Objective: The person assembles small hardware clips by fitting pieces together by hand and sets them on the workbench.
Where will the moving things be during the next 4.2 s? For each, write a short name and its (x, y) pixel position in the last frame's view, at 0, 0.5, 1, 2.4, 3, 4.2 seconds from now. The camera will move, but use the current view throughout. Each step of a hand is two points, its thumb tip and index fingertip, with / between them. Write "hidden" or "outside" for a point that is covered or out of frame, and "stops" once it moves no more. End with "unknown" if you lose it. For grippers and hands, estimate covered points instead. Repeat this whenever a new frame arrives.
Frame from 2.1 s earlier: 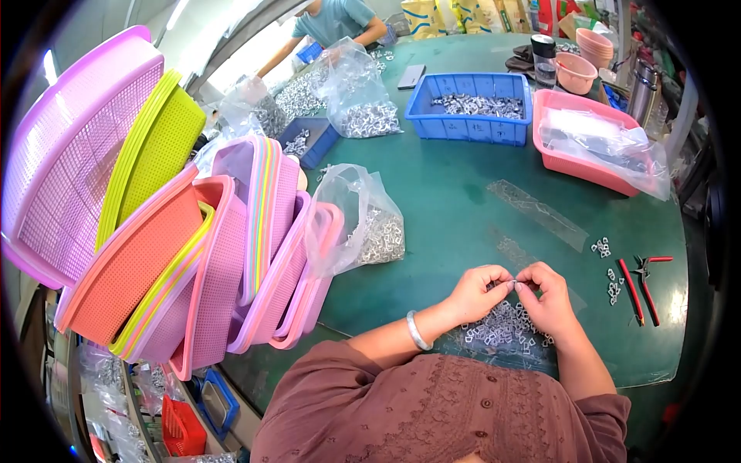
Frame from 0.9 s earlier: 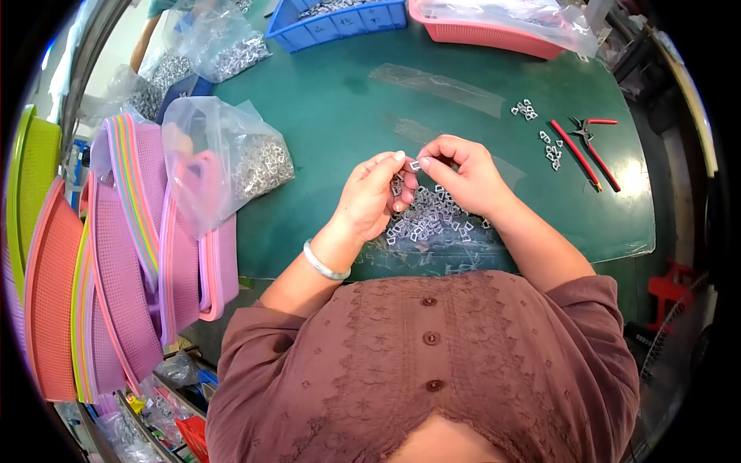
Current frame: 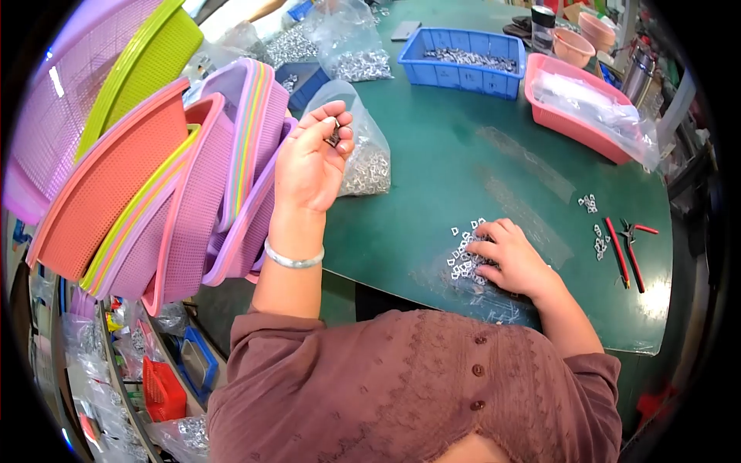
left hand: (329, 120)/(339, 107) (332, 116)/(333, 106) (351, 128)/(346, 115) (408, 182)/(413, 162) (469, 259)/(479, 244) (494, 205)/(494, 204)
right hand: (484, 270)/(474, 250) (486, 265)/(479, 255) (488, 258)/(482, 251) (485, 264)/(481, 251) (502, 237)/(500, 232) (500, 212)/(493, 213)

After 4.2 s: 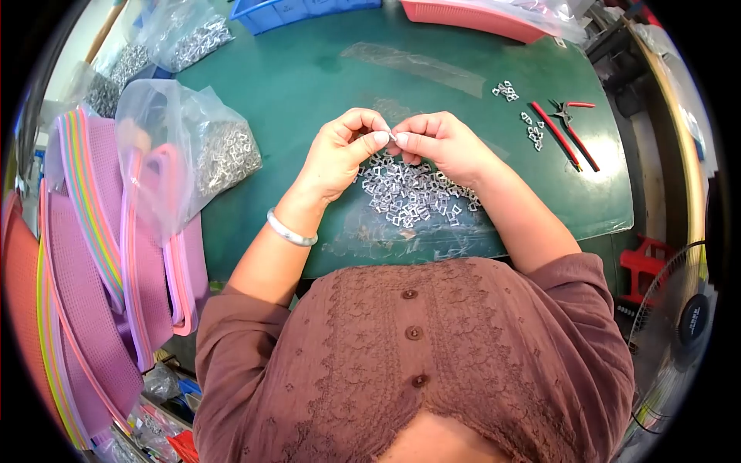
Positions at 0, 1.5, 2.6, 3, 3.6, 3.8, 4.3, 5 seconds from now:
small silver metal clip: (391, 137) (392, 143) (393, 143) (393, 141) (390, 138) (389, 140) (376, 132) hidden
left hand: (387, 134)/(386, 133) (386, 146)/(386, 149) (388, 148)/(387, 151) (384, 146)/(385, 150) (379, 135)/(385, 145) (377, 135)/(382, 140) (365, 128)/(372, 129) (377, 137)/(381, 139)

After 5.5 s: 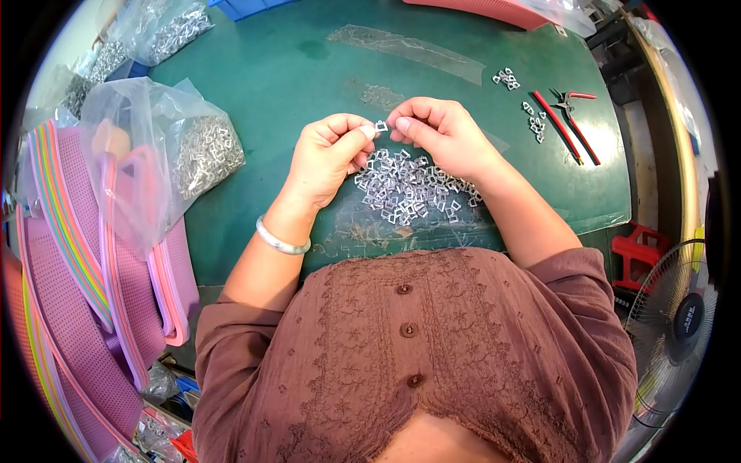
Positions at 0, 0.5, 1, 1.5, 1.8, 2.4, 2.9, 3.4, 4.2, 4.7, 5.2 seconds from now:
small silver metal clip: (381, 126) (384, 127) (385, 135) (347, 140) hidden hidden hidden hidden hidden hidden hidden
small silver metal clip: hidden hidden hidden hidden (400, 146) (389, 133) (391, 137) (368, 128) hidden hidden hidden
left hand: (370, 126)/(375, 130) (373, 128)/(377, 131) (377, 133)/(379, 127) (349, 123)/(357, 113) (370, 132)/(376, 131) (381, 136)/(387, 138) (383, 138)/(387, 130) (360, 128)/(367, 122) (378, 137)/(383, 149) (377, 135)/(380, 139) (377, 134)/(379, 136)
right hand: (399, 122)/(390, 124) (394, 130)/(389, 131) (395, 134)/(389, 128) (417, 149)/(408, 146) (412, 143)/(412, 140) (400, 133)/(396, 136) (400, 137)/(396, 134) (405, 140)/(398, 134) (402, 140)/(403, 136) (398, 140)/(400, 131) (399, 133)/(395, 130)

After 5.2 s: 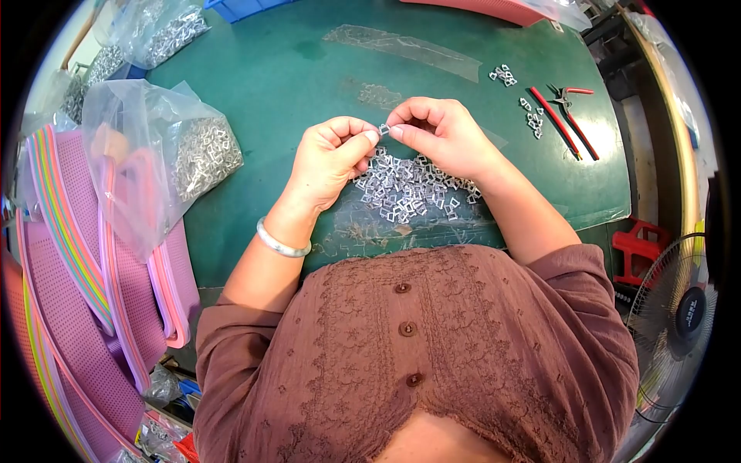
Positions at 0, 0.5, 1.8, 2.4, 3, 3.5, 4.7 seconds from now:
small silver metal clip: (383, 130) (383, 133) (379, 128) (347, 134) hidden hidden hidden
left hand: (374, 132)/(376, 135) (370, 130)/(375, 135) (369, 128)/(374, 124) (344, 129)/(359, 117) (373, 134)/(375, 140) (367, 130)/(371, 137) (370, 130)/(375, 133)

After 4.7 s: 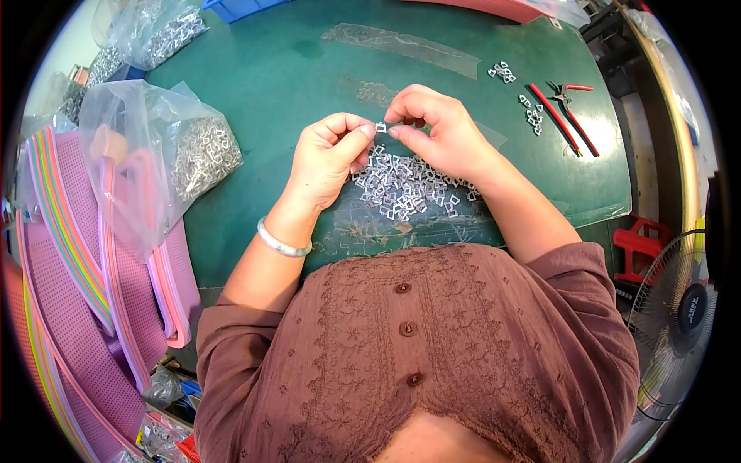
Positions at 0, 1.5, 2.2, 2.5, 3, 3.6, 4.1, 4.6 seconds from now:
small silver metal clip: hidden hidden (380, 131) (377, 125) (380, 125) (379, 124) (376, 128) (359, 126)
left hand: (369, 127)/(374, 131) (357, 125)/(365, 124) (371, 130)/(378, 134) (368, 126)/(375, 130) (375, 130)/(379, 131) (371, 130)/(378, 128) (364, 125)/(375, 128) (351, 121)/(362, 118)
right hand: (397, 131)/(396, 122) (393, 145)/(388, 140) (390, 127)/(385, 129) (391, 122)/(386, 129) (391, 122)/(390, 129) (393, 127)/(388, 127) (392, 131)/(388, 128) (395, 141)/(387, 135)

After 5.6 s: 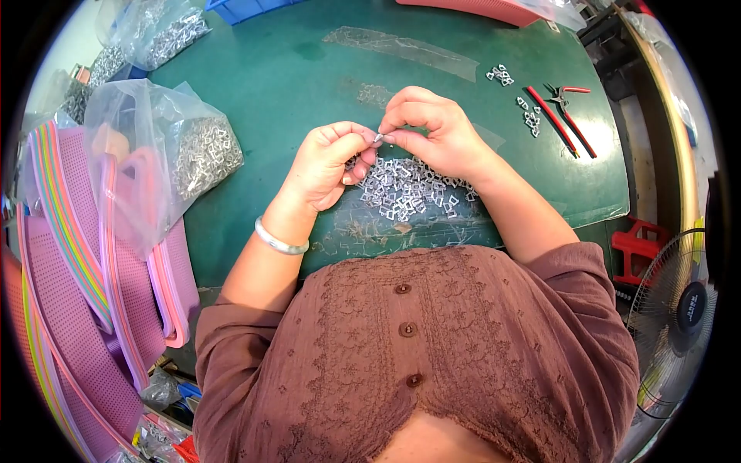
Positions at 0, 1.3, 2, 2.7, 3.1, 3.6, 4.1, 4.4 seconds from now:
left hand: (368, 132)/(373, 140) (369, 130)/(375, 137) (374, 133)/(377, 136) (372, 130)/(374, 130) (371, 130)/(374, 123) (372, 132)/(373, 126) (370, 130)/(378, 138) (368, 127)/(373, 132)

